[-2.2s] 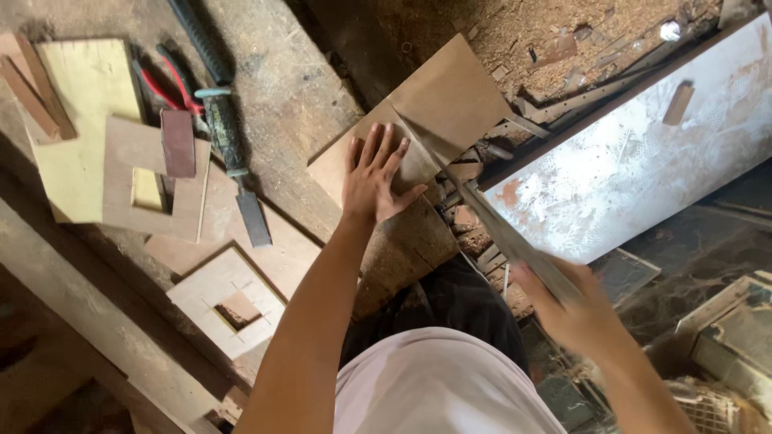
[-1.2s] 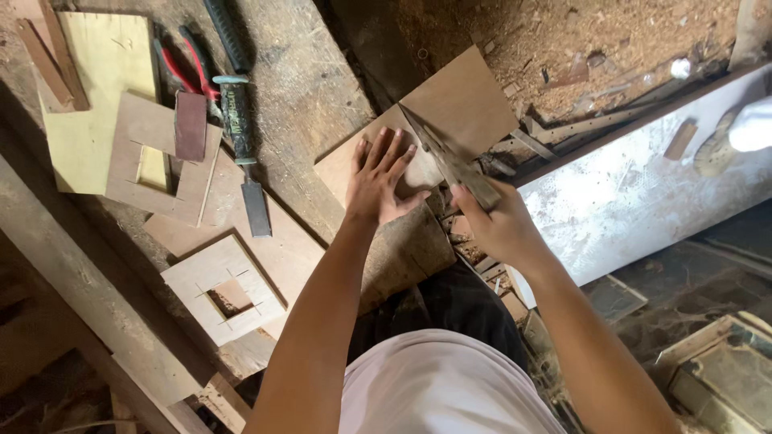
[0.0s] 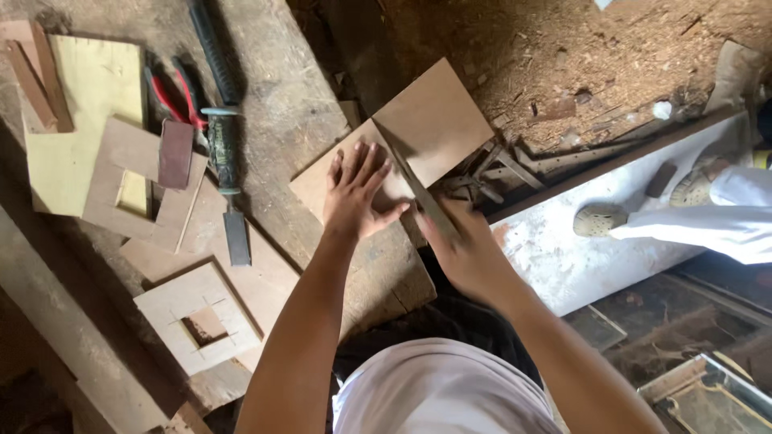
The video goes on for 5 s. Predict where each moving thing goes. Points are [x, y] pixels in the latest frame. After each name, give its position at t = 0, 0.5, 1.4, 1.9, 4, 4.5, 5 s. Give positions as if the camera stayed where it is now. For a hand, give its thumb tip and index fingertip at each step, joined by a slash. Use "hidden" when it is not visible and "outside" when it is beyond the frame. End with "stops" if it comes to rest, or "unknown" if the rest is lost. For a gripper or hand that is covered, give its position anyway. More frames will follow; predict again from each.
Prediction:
hand saw with wooden handle: [410, 178] [405, 146] [431, 195] [400, 145] [412, 164] [407, 154] [447, 200]
right hand: [429, 227]/[427, 227] [428, 198]/[426, 195] [458, 254]/[458, 246] [423, 195]/[424, 204] [425, 214]/[425, 217] [424, 199]/[427, 210] [490, 263]/[487, 247]

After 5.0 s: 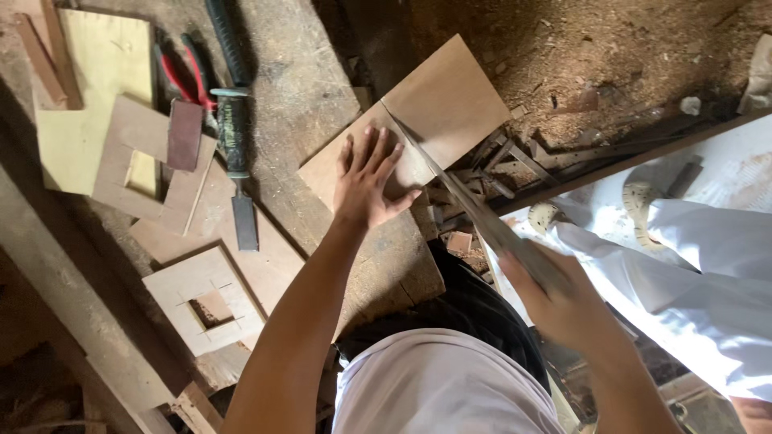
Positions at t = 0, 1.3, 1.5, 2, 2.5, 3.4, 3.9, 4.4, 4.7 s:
hand saw with wooden handle: [463, 198] [483, 219] [441, 160] [479, 213] [452, 184] [465, 183] [441, 175] [417, 129] [464, 206]
right hand: [505, 265]/[502, 248] [522, 291]/[517, 290] [458, 203]/[453, 196] [517, 285]/[512, 282] [474, 241]/[475, 237] [503, 247]/[501, 245] [459, 234]/[451, 231] [415, 161]/[418, 174] [489, 285]/[485, 268]

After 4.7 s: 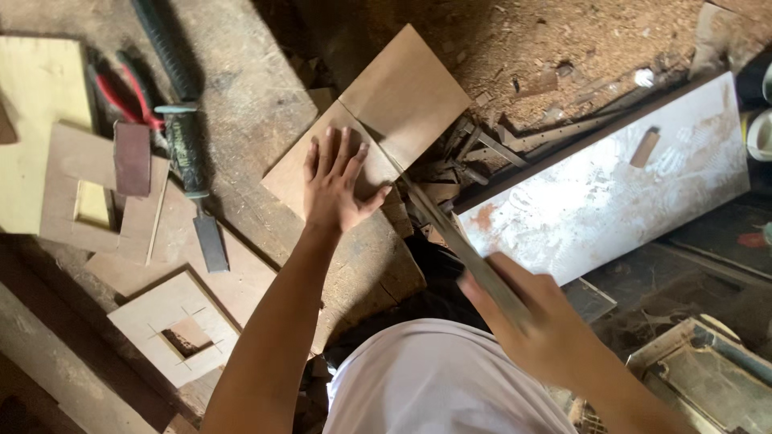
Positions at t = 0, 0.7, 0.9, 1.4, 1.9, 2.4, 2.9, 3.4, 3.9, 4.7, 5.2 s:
hand saw with wooden handle: [429, 210] [452, 230] [394, 156] [448, 225] [438, 208] [385, 145] [392, 158] [386, 169] [386, 173] [392, 176] [402, 167]
rectangular plywood board with a saw cut: [368, 133] [369, 136] [371, 137] [373, 138] [377, 134] [379, 133] [384, 142] [379, 152] [383, 159] [379, 167] [382, 160]
left hand: [391, 194]/[368, 141] [391, 197]/[367, 144] [389, 200]/[366, 149] [390, 197]/[368, 147] [393, 196]/[370, 146] [395, 195]/[374, 145] [378, 175]/[370, 149] [363, 115]/[355, 96] [399, 106]/[395, 89] [368, 100]/[363, 82] [398, 222]/[359, 152]
right hand: [462, 284]/[459, 268] [489, 300]/[489, 298] [415, 203]/[420, 217] [487, 293]/[484, 288] [479, 281]/[475, 271] [396, 190]/[400, 201] [402, 204]/[409, 215] [397, 212]/[409, 216] [398, 223]/[408, 226] [406, 222]/[414, 233] [417, 202]/[417, 210]

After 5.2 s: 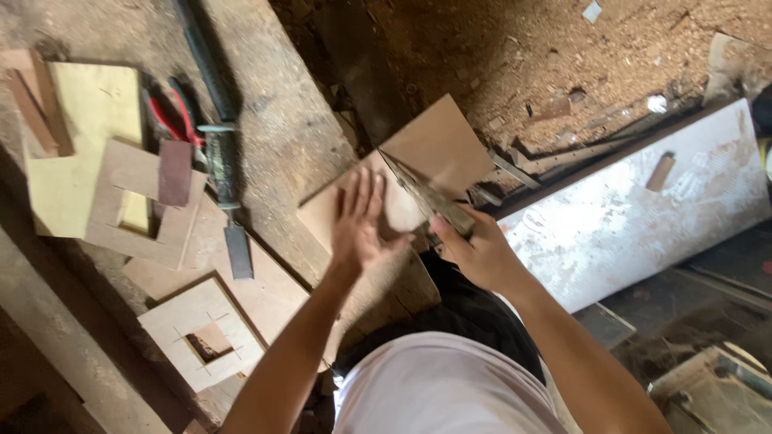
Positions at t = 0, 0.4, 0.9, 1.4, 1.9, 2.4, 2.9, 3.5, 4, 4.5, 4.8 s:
hand saw with wooden handle: [420, 190] [391, 173] [411, 168] [436, 210] [409, 168] [406, 168] [443, 225] [449, 227] [453, 253] [426, 194] [440, 217]
rectangular plywood board with a saw cut: [399, 182] [385, 158] [396, 164] [394, 161] [398, 162] [394, 159] [395, 155] [393, 151] stops
left hand: [414, 243]/[377, 175] [400, 216]/[362, 149] [407, 227]/[382, 157] [404, 222]/[387, 162] [406, 222]/[402, 175] [404, 221]/[398, 173] [402, 211]/[395, 168] [401, 211]/[395, 167] [403, 213]/[396, 169] [404, 210]/[396, 164] [401, 210]/[396, 162]
right hand: [434, 225]/[434, 232] [396, 216]/[403, 226] [427, 201]/[424, 212] [462, 263]/[454, 266] [418, 210]/[415, 217] [414, 203]/[415, 217] [468, 296]/[467, 292] [479, 293]/[472, 298] [481, 324]/[479, 324] [445, 237]/[443, 237] [471, 277]/[469, 260]

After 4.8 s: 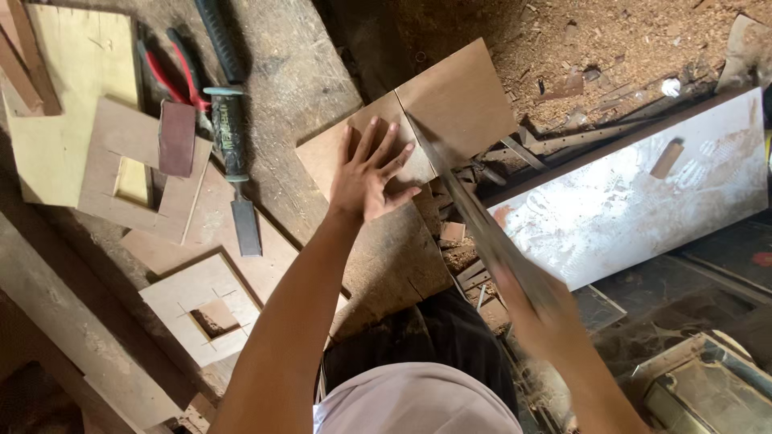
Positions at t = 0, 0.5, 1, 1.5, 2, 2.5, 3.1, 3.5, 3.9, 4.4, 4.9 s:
hand saw with wooden handle: [467, 205] [491, 236] [453, 186] [427, 148] [464, 195] [494, 249] [479, 229] [427, 132] [486, 234] [472, 213] [429, 134]
right hand: [500, 270]/[495, 250] [536, 323]/[527, 305] [478, 248]/[471, 241] [438, 194]/[438, 204] [488, 254]/[482, 242] [525, 323]/[510, 318] [508, 302]/[495, 283] [434, 180]/[428, 189] [508, 297]/[496, 299] [493, 270]/[482, 266] [440, 177]/[437, 170]

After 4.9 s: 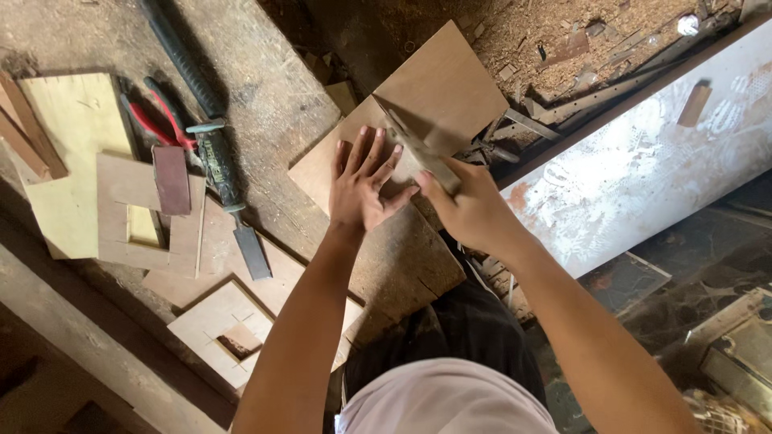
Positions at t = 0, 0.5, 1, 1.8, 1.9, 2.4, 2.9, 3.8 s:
hand saw with wooden handle: [408, 140] [424, 155] [478, 230] [446, 182] [404, 136] [461, 194] [486, 231] [427, 157]
right hand: [425, 182]/[424, 173] [446, 202]/[439, 187] [509, 296]/[498, 290] [463, 217]/[465, 224] [420, 181]/[418, 174] [486, 241]/[479, 230] [529, 307]/[522, 299] [445, 195]/[444, 205]

